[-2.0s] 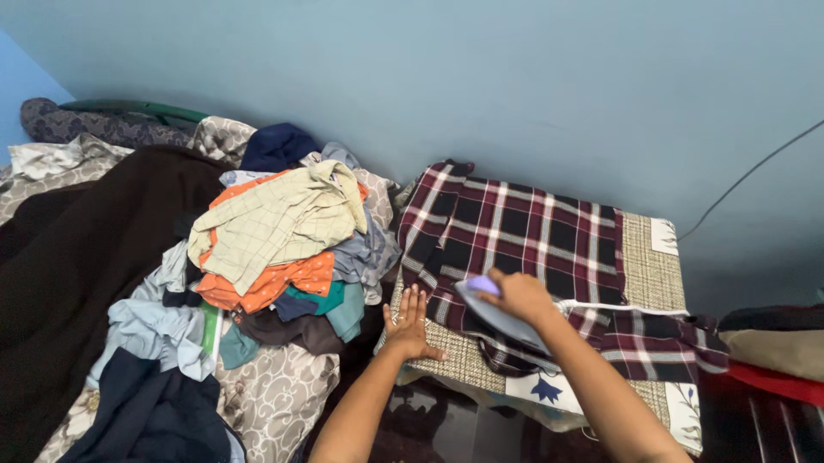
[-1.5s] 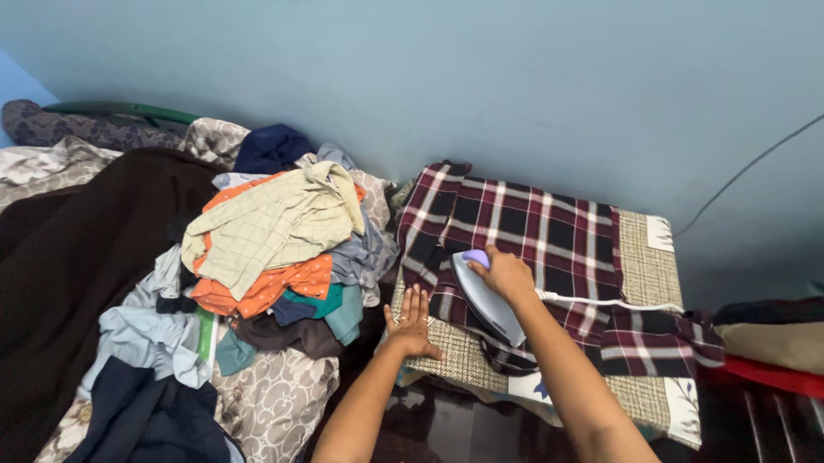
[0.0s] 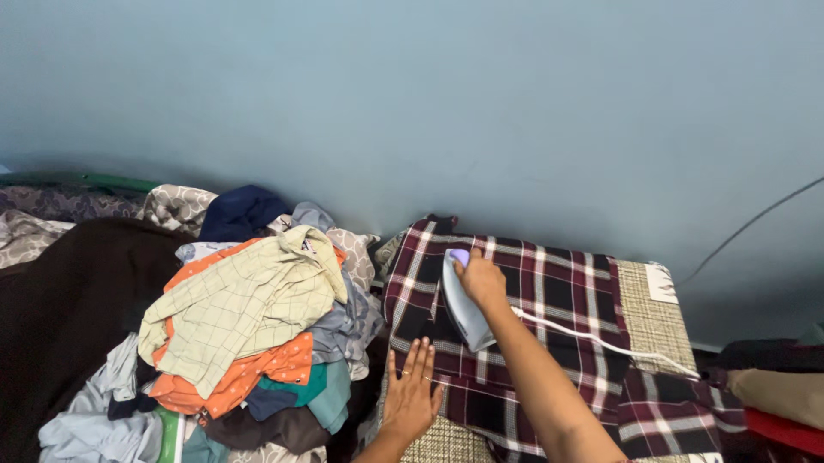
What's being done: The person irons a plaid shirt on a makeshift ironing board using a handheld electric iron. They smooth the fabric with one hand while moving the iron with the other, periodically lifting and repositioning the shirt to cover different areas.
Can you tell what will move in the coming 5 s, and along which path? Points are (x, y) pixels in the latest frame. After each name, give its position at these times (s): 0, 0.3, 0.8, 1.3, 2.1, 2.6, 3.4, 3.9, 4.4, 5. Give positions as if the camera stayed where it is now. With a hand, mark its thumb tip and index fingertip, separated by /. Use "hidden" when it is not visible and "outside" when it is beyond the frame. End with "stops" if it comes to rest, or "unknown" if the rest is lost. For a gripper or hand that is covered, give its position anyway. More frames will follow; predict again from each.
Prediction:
white and purple electric iron: (466, 298) (465, 294) (471, 348) (475, 325) (473, 289) (516, 347) (514, 314) (573, 378) (547, 332) (552, 336)
left hand: (442, 383)/(428, 345) (441, 380)/(427, 341) (385, 293)/(381, 269) (442, 345)/(426, 310) (443, 367)/(439, 334) (440, 372)/(437, 337) (442, 365)/(440, 330) (459, 341)/(446, 327) (517, 354)/(501, 318) (515, 357)/(501, 316)
right hand: (454, 263)/(474, 258) (452, 259)/(471, 253) (456, 318)/(471, 303) (461, 290)/(481, 283) (457, 257)/(474, 246) (496, 311)/(513, 305) (499, 284)/(513, 274) (558, 339)/(575, 331) (538, 293)/(556, 291) (540, 299)/(558, 294)

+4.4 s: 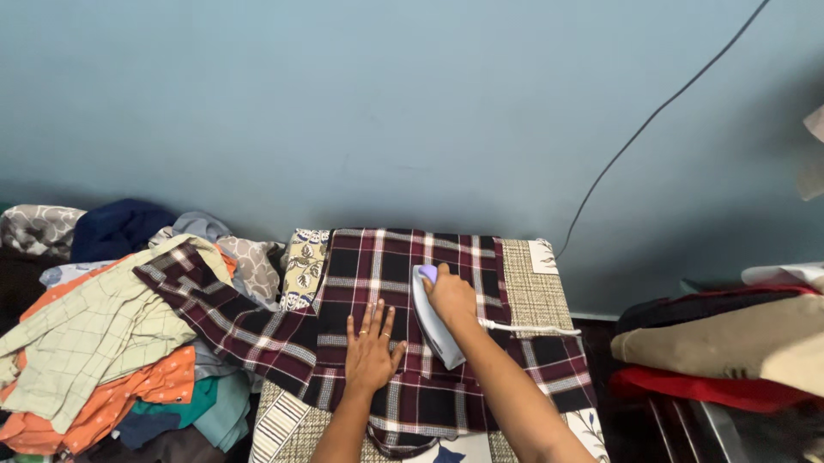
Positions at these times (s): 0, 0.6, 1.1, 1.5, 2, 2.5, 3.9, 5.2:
white and purple electric iron: (436, 315) (443, 319) (471, 374) (474, 298) (457, 327) (449, 284) (487, 327) (507, 301)
right hand: (424, 278)/(444, 275) (428, 284)/(447, 278) (460, 335)/(481, 329) (468, 260)/(488, 259) (442, 291)/(461, 286) (441, 250)/(459, 247) (473, 292)/(491, 284) (498, 272)/(513, 265)

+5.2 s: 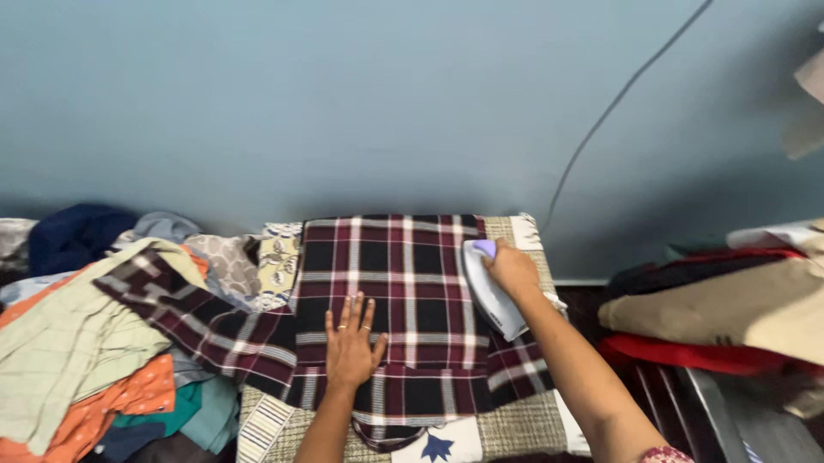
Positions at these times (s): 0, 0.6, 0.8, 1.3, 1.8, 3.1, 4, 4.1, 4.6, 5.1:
white and purple electric iron: (493, 288) (481, 317) (471, 295) (452, 307) (416, 278) (354, 294) (326, 308) (327, 322) (344, 307) (407, 290)
left hand: (384, 334)/(370, 299) (386, 335)/(371, 301) (386, 334)/(372, 301) (386, 336)/(371, 302) (386, 340)/(371, 304) (315, 340)/(303, 311) (304, 341)/(290, 307) (302, 340)/(287, 307) (310, 339)/(303, 309) (310, 340)/(304, 309)
right hand: (482, 258)/(498, 250) (468, 288)/(480, 276) (455, 267)/(469, 256) (433, 283)/(441, 271) (400, 254)/(413, 241) (349, 273)/(358, 256) (323, 286)/(337, 269) (323, 300)/(336, 282) (343, 274)/(361, 265) (410, 253)/(429, 250)

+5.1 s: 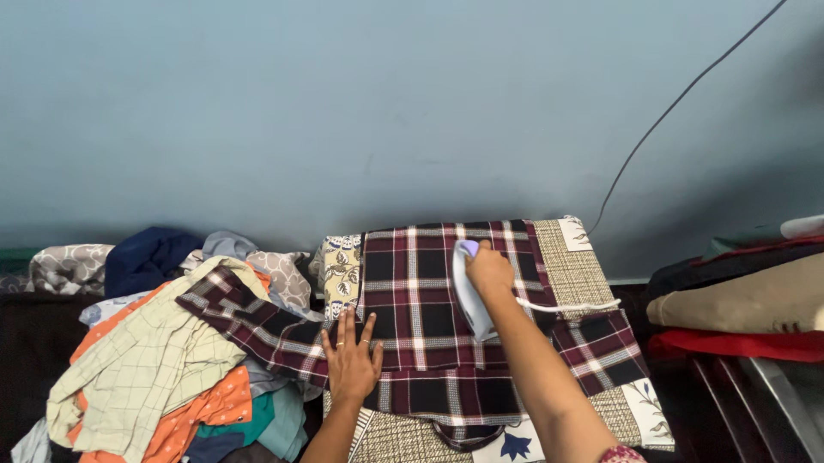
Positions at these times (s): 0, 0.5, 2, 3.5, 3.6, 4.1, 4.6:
white and purple electric iron: (475, 289) (511, 295) (596, 238) stops
left hand: (380, 341)/(371, 313) (378, 343)/(370, 314) (375, 345)/(368, 316) (370, 385)/(353, 376) (379, 365)/(365, 351) (439, 372)/(429, 334) (439, 371)/(430, 332)
right hand: (467, 255)/(484, 252) (506, 262)/(525, 258) (609, 242)/(616, 227) (561, 351)/(577, 331) (541, 345)/(555, 319) (501, 428)/(502, 383) (509, 460)/(491, 442)

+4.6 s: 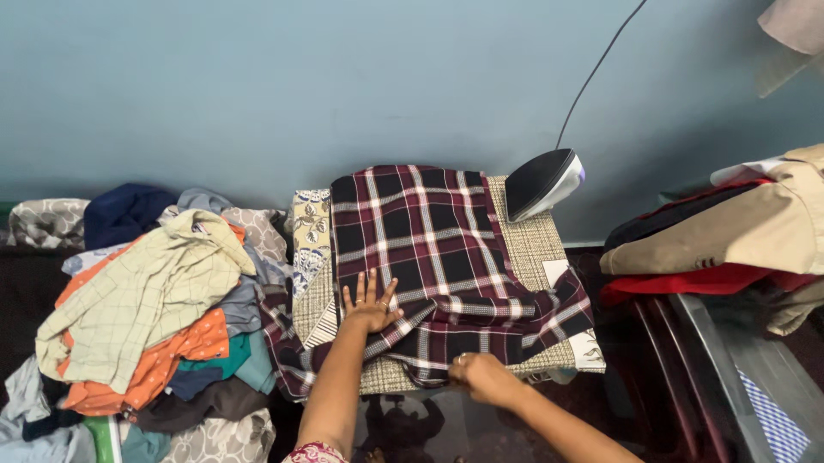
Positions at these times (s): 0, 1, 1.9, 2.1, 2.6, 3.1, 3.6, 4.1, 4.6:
white and purple electric iron: (543, 184) (543, 184) (519, 193) (502, 241) (467, 256) (460, 235) (479, 251) (496, 255) (499, 227)
left hand: (403, 310)/(394, 278) (413, 291)/(393, 277) stops
right hand: (463, 381)/(448, 366) (486, 310)/(484, 305) (530, 197)/(540, 189) (496, 230)/(501, 219) (451, 230)/(468, 225) (446, 207)/(463, 198) (465, 220)/(482, 217) (484, 224)/(501, 221) (490, 196)/(507, 195)

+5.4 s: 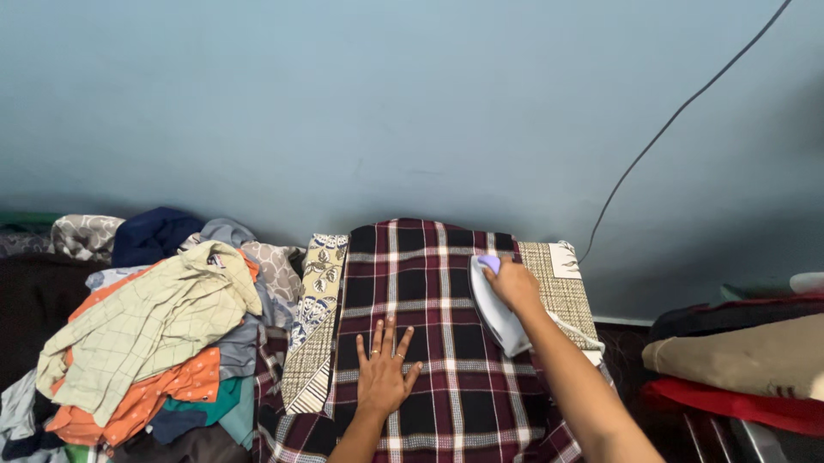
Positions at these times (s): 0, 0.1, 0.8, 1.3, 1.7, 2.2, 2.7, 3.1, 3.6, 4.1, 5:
white and purple electric iron: (497, 304) (491, 293) (459, 313) (441, 312) (428, 334) (423, 320) (410, 296) (383, 332) (371, 283) (364, 320) (377, 390)
left hand: (421, 361)/(410, 327) (421, 362)/(409, 328) (419, 360)/(408, 326) (414, 362)/(404, 327) (343, 285)/(327, 272) (345, 251)/(339, 255) (348, 306)/(334, 277) (335, 324)/(333, 298) (326, 327)/(331, 305) (313, 322)/(318, 290) (300, 325)/(296, 284)
right hand: (484, 269)/(504, 265) (480, 261)/(501, 257) (442, 279)/(461, 274) (425, 279)/(445, 272) (414, 300)/(435, 294) (410, 284)/(433, 282) (396, 260)/(418, 258) (368, 296)/(390, 296) (354, 251)/(376, 253) (346, 286)/(370, 286) (355, 372)/(373, 355)

